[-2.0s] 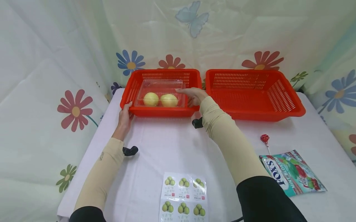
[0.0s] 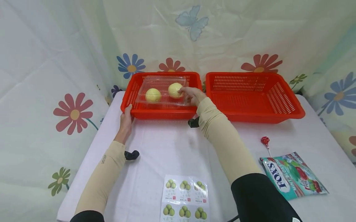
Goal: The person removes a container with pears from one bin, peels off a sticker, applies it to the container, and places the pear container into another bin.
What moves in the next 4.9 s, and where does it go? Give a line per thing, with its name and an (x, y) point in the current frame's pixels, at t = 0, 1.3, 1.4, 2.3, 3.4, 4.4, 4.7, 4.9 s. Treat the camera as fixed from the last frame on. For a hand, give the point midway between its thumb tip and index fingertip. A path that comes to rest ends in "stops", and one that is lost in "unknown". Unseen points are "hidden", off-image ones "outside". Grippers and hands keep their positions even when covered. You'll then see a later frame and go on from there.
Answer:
clear plastic container with two pears: (164, 91) (171, 87) (172, 90) (188, 117) (198, 140) stops
left hand: (138, 103) (138, 104) (138, 104) (138, 104) (138, 103) (137, 103) (136, 111) (145, 121)
right hand: (190, 91) (202, 87) (204, 89) (224, 121) (232, 147) (231, 144) (242, 143) (244, 148)

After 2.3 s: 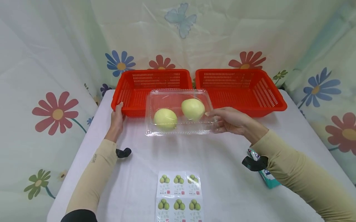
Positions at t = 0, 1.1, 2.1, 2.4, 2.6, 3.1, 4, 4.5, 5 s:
clear plastic container with two pears: (180, 112) (190, 134) stops
sheet of pear stickers: (179, 197) (179, 197) (179, 197) (179, 197) (179, 197) (179, 197) (179, 197) (183, 194) (191, 189)
pear label sticker: (179, 184) (179, 184) (179, 184) (179, 184) (179, 184) (179, 184) (179, 184) (179, 184) (191, 177)
left hand: (129, 101) (129, 101) (128, 100) (127, 109) (137, 117) (185, 179) (189, 184) (190, 171) (193, 166)
right hand: (213, 115) (222, 140) (221, 137) (231, 135) (232, 139) (201, 176) (200, 180) (202, 172) (197, 170)

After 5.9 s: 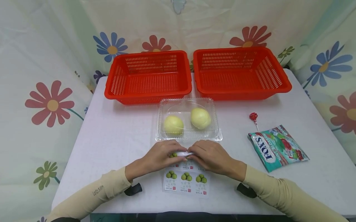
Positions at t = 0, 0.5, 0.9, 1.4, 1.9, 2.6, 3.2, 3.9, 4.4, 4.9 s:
sheet of pear stickers: (186, 171) (186, 168) (187, 171) (189, 174) (189, 179) (183, 178) (184, 180) stops
pear label sticker: (188, 162) (187, 159) (188, 162) (190, 164) (188, 167) (186, 166) (192, 132) (191, 120) stops
left hand: (194, 157) (192, 153) (193, 155) (191, 153) (190, 156) (188, 156) (173, 153) (172, 121) stops
right hand: (196, 155) (195, 154) (194, 154) (194, 156) (193, 161) (195, 160) (204, 129) (198, 112) (196, 113) (196, 114)

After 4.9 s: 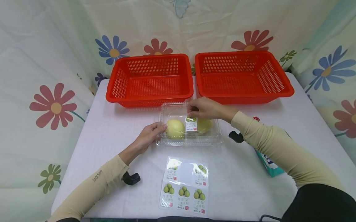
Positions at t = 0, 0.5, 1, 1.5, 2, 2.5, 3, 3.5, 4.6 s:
clear plastic container with two pears: (189, 125) (189, 125) (189, 125) (189, 125) (189, 125) (189, 125) (189, 125) (198, 128) (241, 122)
pear label sticker: (191, 123) (191, 123) (190, 122) (191, 120) (191, 122) (191, 123) (191, 123) (200, 127) (247, 119)
left hand: (174, 126) (174, 126) (174, 125) (174, 125) (174, 125) (174, 125) (174, 126) (181, 129) (202, 100)
right hand: (197, 117) (196, 117) (199, 125) (194, 124) (200, 125) (206, 126) (223, 116) (230, 125) (281, 121)

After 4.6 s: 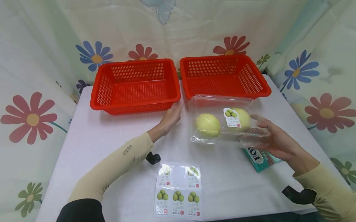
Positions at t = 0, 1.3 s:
clear plastic container with two pears: (227, 121) (227, 67)
pear label sticker: (232, 118) (229, 62)
left hand: (189, 102) (204, 93)
right hand: (261, 118) (256, 62)

